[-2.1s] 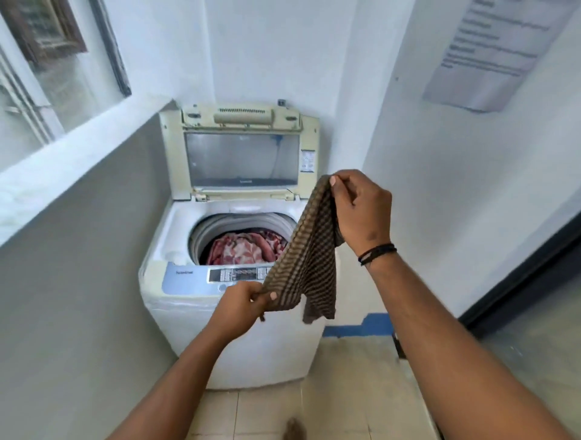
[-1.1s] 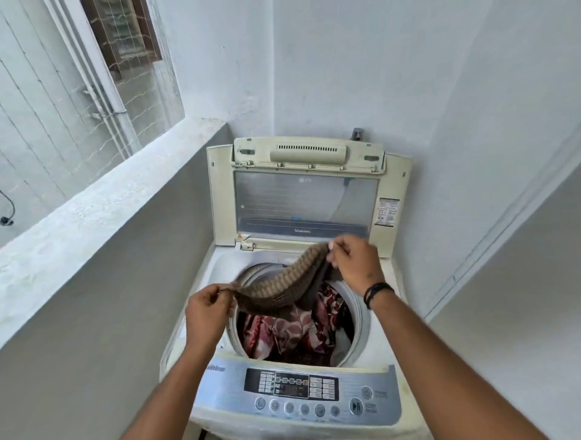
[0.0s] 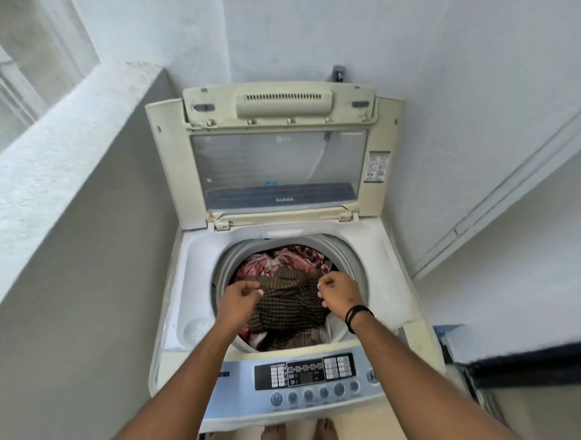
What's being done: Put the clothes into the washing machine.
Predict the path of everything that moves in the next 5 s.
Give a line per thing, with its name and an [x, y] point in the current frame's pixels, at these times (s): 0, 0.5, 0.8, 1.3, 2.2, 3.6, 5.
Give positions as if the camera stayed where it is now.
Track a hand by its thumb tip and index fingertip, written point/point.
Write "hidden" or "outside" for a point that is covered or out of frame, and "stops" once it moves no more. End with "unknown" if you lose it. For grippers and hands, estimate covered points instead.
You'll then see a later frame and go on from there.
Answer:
left hand: [262, 292]/[261, 289] [393, 365]/[371, 386] outside outside outside unknown
right hand: [321, 287]/[319, 291] [408, 362]/[402, 369] outside outside outside outside outside

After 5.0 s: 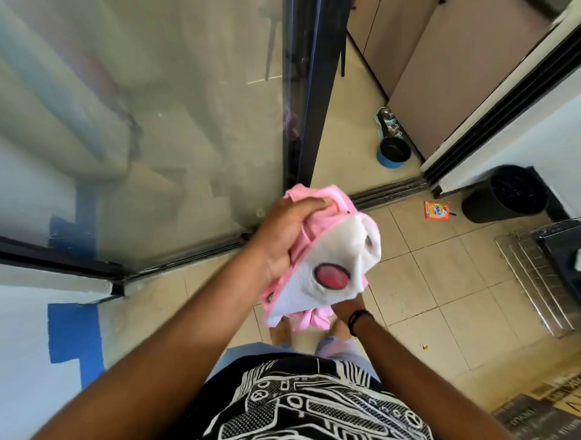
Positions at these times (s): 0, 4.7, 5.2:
pink curtain with eyelets: [320, 256] hidden outside

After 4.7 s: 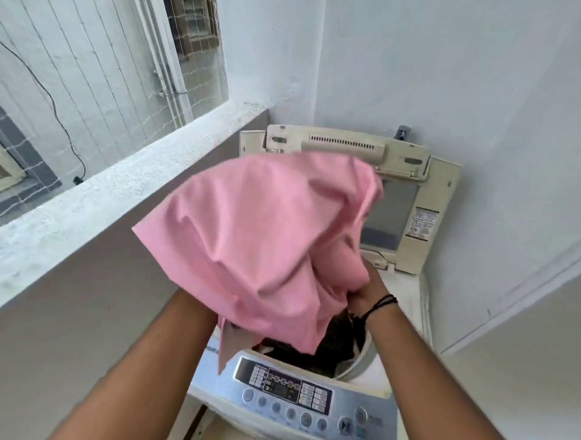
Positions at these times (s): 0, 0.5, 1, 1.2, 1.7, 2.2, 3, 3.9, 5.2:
pink curtain with eyelets: hidden [294, 308] [298, 305] [298, 301] [295, 314] [296, 316] [300, 343] hidden hidden

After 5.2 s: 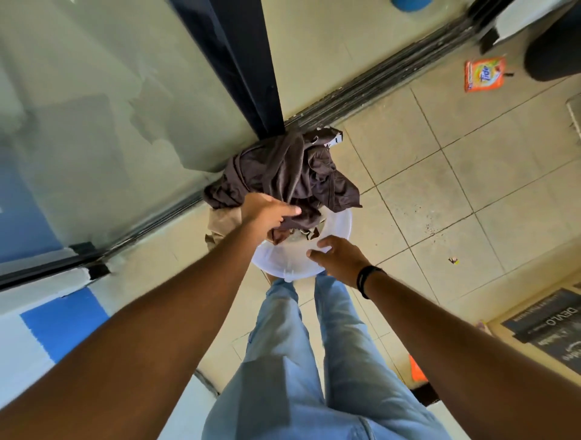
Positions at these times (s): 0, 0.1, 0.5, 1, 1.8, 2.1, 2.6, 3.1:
dark brown curtain: [286, 180] [284, 184] [295, 216] [307, 228] [136, 4] [291, 221] [342, 209] [302, 271]
left hand: [301, 212]/[288, 212] [295, 225]/[281, 224] [321, 324]/[269, 305] unknown
right hand: [304, 250]/[314, 247] [306, 261]/[316, 252] [312, 303]/[328, 248] [301, 250]/[311, 221] unknown

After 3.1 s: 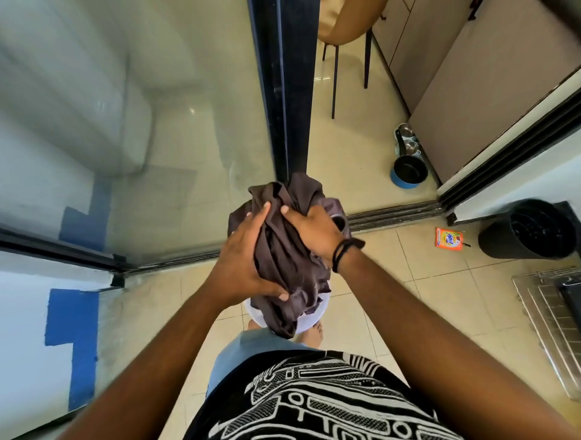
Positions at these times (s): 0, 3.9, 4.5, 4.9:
dark brown curtain: [289, 249] outside outside outside
left hand: [293, 297]/[270, 203] outside outside outside
right hand: [278, 205]/[279, 219] outside outside outside

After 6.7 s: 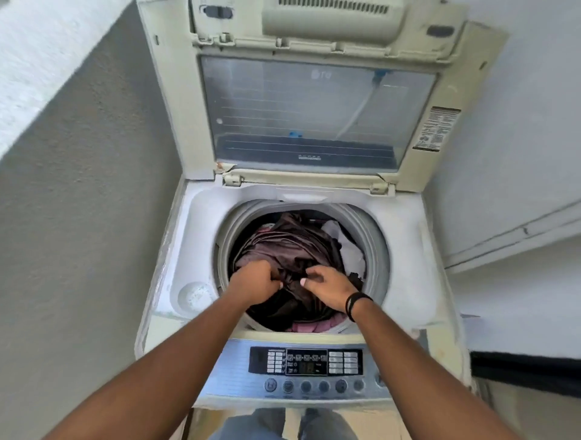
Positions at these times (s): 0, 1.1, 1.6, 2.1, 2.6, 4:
left hand: [280, 285]/[275, 279] outside outside outside outside outside
right hand: [300, 282]/[305, 273] outside outside outside outside outside

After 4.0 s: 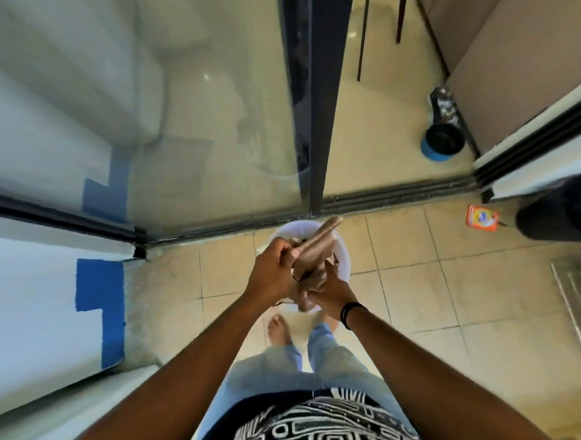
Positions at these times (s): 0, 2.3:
brown and white patterned cloth: [310, 263] [211, 238]
left hand: [294, 249]/[294, 254] [215, 311]/[215, 288]
right hand: [304, 293]/[319, 264] [214, 207]/[141, 258]

